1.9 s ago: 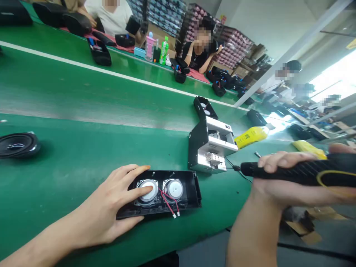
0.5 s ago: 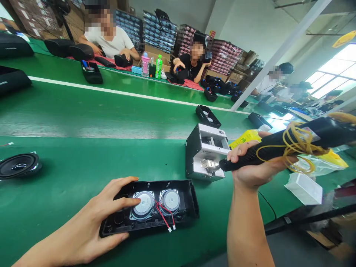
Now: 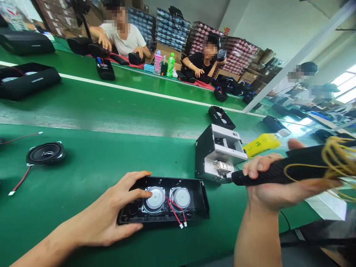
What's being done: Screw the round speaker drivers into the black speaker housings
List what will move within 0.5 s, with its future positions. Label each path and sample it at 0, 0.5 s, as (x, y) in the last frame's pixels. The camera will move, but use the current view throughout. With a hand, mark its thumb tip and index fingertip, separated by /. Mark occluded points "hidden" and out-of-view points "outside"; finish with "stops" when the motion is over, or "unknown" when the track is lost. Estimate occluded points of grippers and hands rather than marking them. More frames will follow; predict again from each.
black electric screwdriver: (298, 166) (217, 196)
left hand: (138, 219)/(151, 196) (144, 228)/(151, 199)
right hand: (354, 180)/(285, 137) (230, 191)/(233, 144)

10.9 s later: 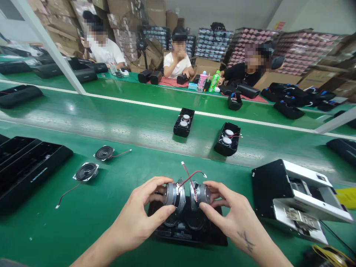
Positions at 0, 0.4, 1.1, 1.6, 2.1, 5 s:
black electric screwdriver: (317, 257) (317, 257) (317, 257) (317, 257) (317, 257) outside
black speaker housing: (186, 226) (186, 226) (186, 226) (186, 226) (186, 226) (182, 214)
round speaker driver: (174, 196) (172, 210) (176, 214) (176, 213) (175, 213) hidden
round speaker driver: (199, 195) (203, 214) (199, 217) (198, 218) (198, 219) (222, 230)
left hand: (173, 204)/(174, 185) (168, 217)/(177, 203) (169, 224)/(177, 212) (165, 216)/(177, 208) (167, 220)/(178, 209) (189, 224)/(204, 212)
right hand: (203, 204)/(202, 188) (207, 223)/(201, 203) (195, 222)/(202, 208) (203, 224)/(198, 207) (202, 227)/(199, 209) unknown

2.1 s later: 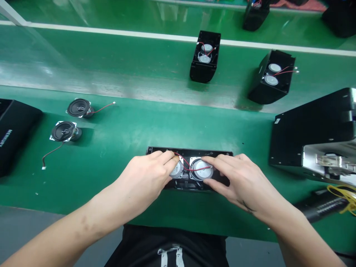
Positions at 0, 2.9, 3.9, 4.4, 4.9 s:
black speaker housing: (189, 169) (183, 167) (212, 177) stops
round speaker driver: (202, 169) (233, 180) stops
left hand: (167, 173)/(178, 163) (192, 175)/(209, 164) (212, 196)/(238, 183) (211, 195)/(234, 180) (213, 194)/(235, 179)

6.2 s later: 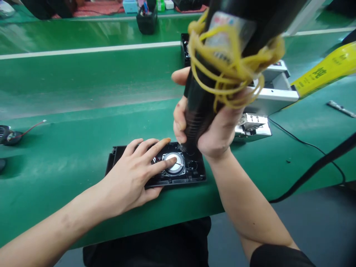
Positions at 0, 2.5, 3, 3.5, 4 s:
black electric screwdriver: (214, 67) hidden (141, 74) (140, 77) hidden
left hand: (158, 180)/(175, 161) (150, 186)/(170, 168) (151, 187)/(171, 165) stops

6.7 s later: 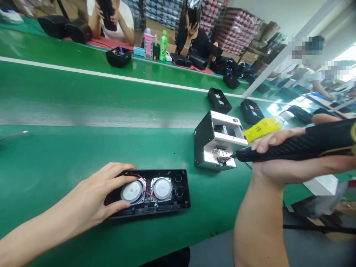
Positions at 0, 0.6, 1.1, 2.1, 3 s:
black electric screwdriver: (306, 145) (299, 155) (218, 141) (162, 128) (158, 139)
black speaker housing: (147, 193) (147, 193) (152, 192) (148, 190) (145, 183)
left hand: (128, 200)/(135, 181) (129, 197)/(137, 183) (130, 201)/(137, 182) (131, 200)/(138, 182) (136, 205)/(141, 181)
right hand: outside/(308, 115) outside/(309, 122) (281, 103)/(226, 92) (171, 134)/(148, 117) (156, 144)/(140, 143)

